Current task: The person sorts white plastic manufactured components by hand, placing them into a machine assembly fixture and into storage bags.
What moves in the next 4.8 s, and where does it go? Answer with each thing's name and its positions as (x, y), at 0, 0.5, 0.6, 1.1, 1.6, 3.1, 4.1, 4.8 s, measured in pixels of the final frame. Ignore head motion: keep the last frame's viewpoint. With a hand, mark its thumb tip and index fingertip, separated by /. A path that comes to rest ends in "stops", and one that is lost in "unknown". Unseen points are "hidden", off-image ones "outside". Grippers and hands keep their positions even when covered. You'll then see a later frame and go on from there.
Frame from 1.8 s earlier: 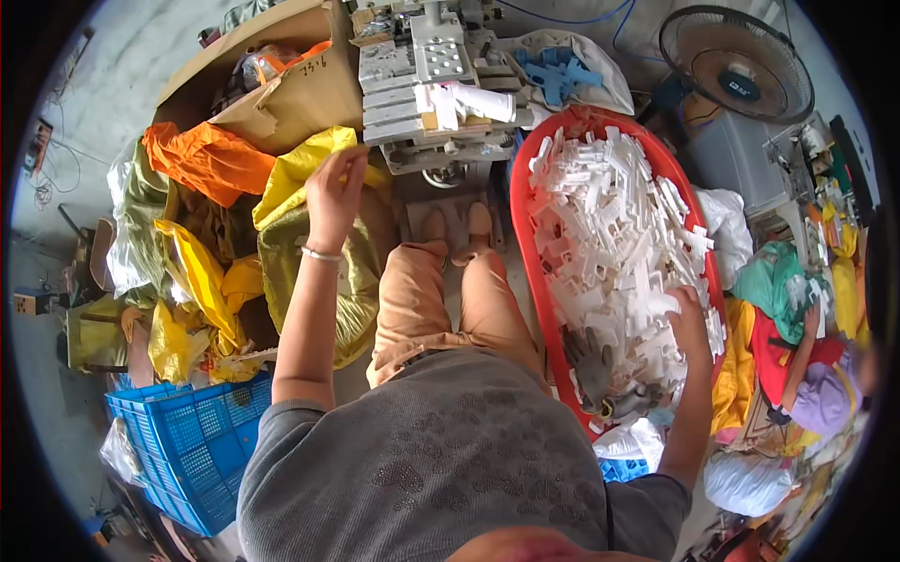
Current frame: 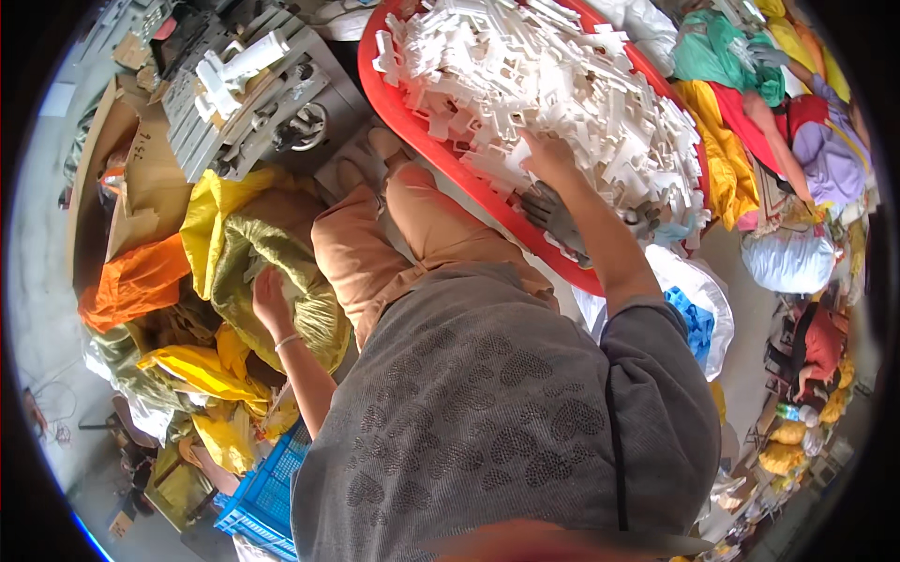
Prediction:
white plastic toy gun shell: hidden (547, 138) (546, 139) (546, 139) (536, 84) (236, 75) (236, 75) (226, 70)
white plastic toy gun shell: hidden hidden hidden hidden hidden hidden (524, 129) (424, 14)
left hand: (271, 273)/(270, 268) (269, 273)/(270, 266) (269, 267)/(269, 260) (219, 224)/(216, 216) (221, 107)/(205, 92) (272, 267)/(273, 260) (242, 215)/(241, 207) (216, 104)/(198, 92)
right hand: (524, 157)/(519, 130) (564, 150)/(565, 130) (569, 153)/(571, 133) (573, 144)/(568, 122) (558, 98)/(553, 75) (538, 155)/(539, 131) (542, 142)/(543, 124) (482, 39)/(469, 21)

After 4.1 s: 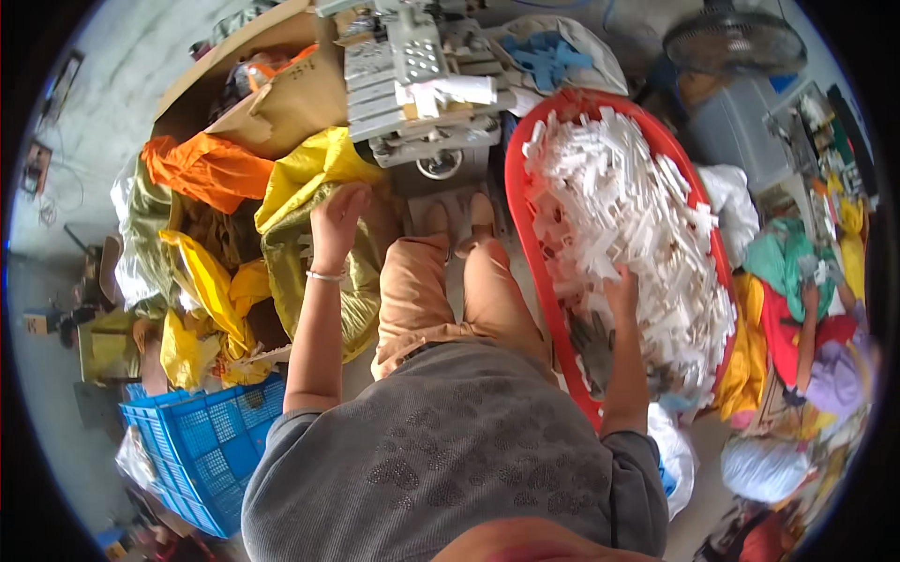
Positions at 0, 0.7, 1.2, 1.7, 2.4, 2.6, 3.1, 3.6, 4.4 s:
white plastic toy gun shell: (442, 93) (437, 78) (289, 199) hidden hidden hidden hidden hidden hidden
white plastic toy gun shell: (602, 263) (592, 139) (439, 85) (439, 85) (439, 85) (439, 85) (439, 85) (438, 85) (302, 217)
white plastic toy gun shell: hidden hidden hidden hidden (604, 256) (618, 310) (622, 318) (641, 216) (441, 87)
left hand: (361, 195)/(363, 187) (406, 95)/(397, 74) (280, 229)/(274, 222) (298, 273)/(299, 268) (353, 272)/(355, 266) (365, 262)/(367, 256) (370, 234)/(372, 226) (404, 103)/(400, 82) (294, 246)/(284, 236)
right hand: (608, 281)/(617, 266) (618, 180)/(614, 159) (481, 96)/(475, 80) (616, 244)/(617, 240) (619, 250)/(618, 239) (657, 269)/(666, 261) (622, 353)/(635, 329) (651, 247)/(647, 232) (481, 104)/(465, 74)

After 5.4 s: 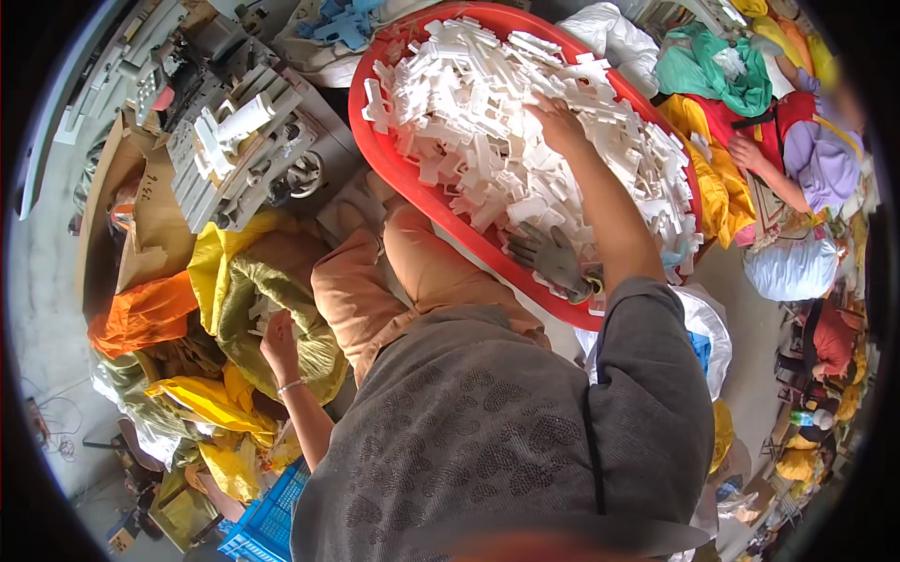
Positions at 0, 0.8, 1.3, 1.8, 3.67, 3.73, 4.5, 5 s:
white plastic toy gun shell: (228, 132) (228, 132) (218, 139) (219, 300) hidden hidden hidden hidden
white plastic toy gun shell: hidden (522, 131) (330, 57) (229, 137) (232, 142) (232, 142) (187, 208) (247, 320)
white plastic toy gun shell: hidden hidden hidden hidden (534, 174) (530, 177) (262, 96) (230, 137)
left hand: (283, 317)/(284, 312) (205, 212)/(192, 201) (211, 175)/(191, 162) (228, 331)/(219, 328) (193, 230)/(191, 222) (194, 216)/(189, 208) (196, 249)/(178, 242) (248, 346)/(238, 343)
right hand: (540, 125)/(532, 104) (548, 134)/(539, 117) (396, 60)/(382, 44) (266, 113)/(258, 93) (556, 172)/(557, 157) (557, 178)/(551, 160) (324, 76)/(313, 61) (299, 81)/(299, 68)

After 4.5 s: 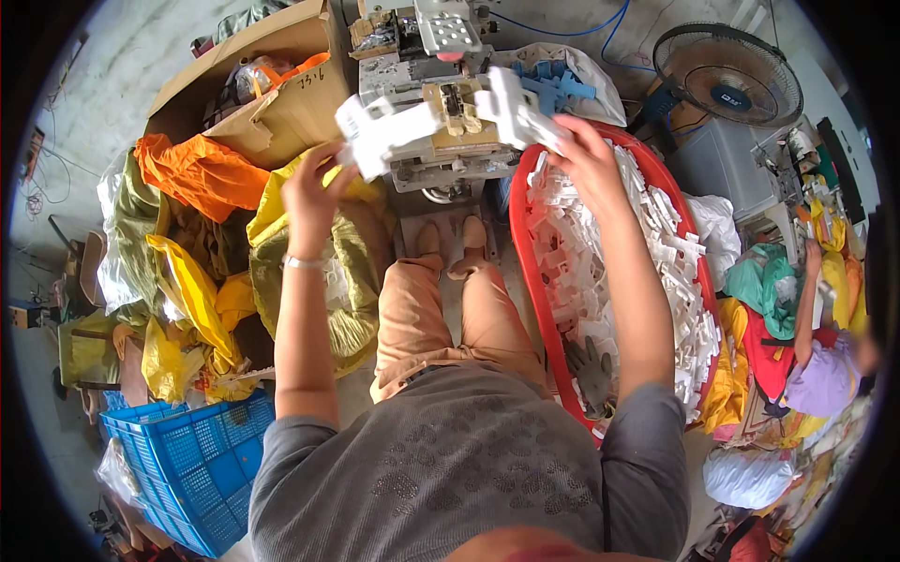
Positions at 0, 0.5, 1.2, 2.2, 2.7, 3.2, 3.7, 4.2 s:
white plastic toy gun shell: (382, 132) (314, 259) hidden hidden hidden hidden hidden hidden
white plastic toy gun shell: (517, 114) (467, 117) (467, 117) (467, 117) (467, 117) (398, 106) (310, 261) hidden
white plastic toy gun shell: hidden hidden hidden (586, 306) (614, 279) (530, 120) (468, 115) (468, 115)
left hand: (352, 169)/(340, 148) (295, 280)/(286, 271) (345, 283)/(346, 276) (360, 264)/(359, 258) (411, 139)/(408, 121) (369, 142)/(356, 121) (292, 279)/(283, 271) (346, 282)/(347, 275)
right hand: (564, 141)/(559, 121) (545, 128)/(541, 114) (591, 291)/(597, 280) (577, 324)/(596, 305) (610, 301)/(625, 283) (553, 159)/(557, 126) (545, 140)/(541, 108) (611, 306)/(611, 292)

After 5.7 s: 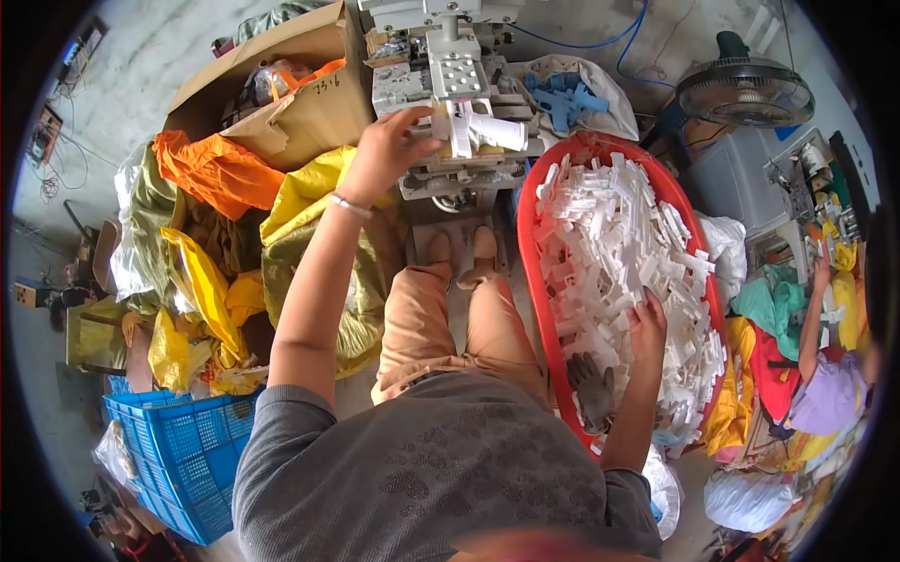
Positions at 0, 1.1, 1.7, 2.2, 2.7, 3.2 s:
white plastic toy gun shell: (478, 128) (326, 271) hidden hidden hidden hidden
white plastic toy gun shell: (631, 275) (472, 126) stops
white plastic toy gun shell: hidden hidden (597, 327) (588, 267) (607, 272) (615, 201)
left hand: (431, 138)/(426, 116) (307, 297)/(302, 288) (355, 293)/(356, 285) (356, 301)/(357, 293) (371, 219)/(372, 207) (445, 134)/(442, 109)
right hand: (639, 304)/(643, 288) (590, 194)/(592, 182) (599, 314)/(595, 300) (581, 285)/(597, 276) (601, 295)/(610, 280) (620, 240)/(618, 220)

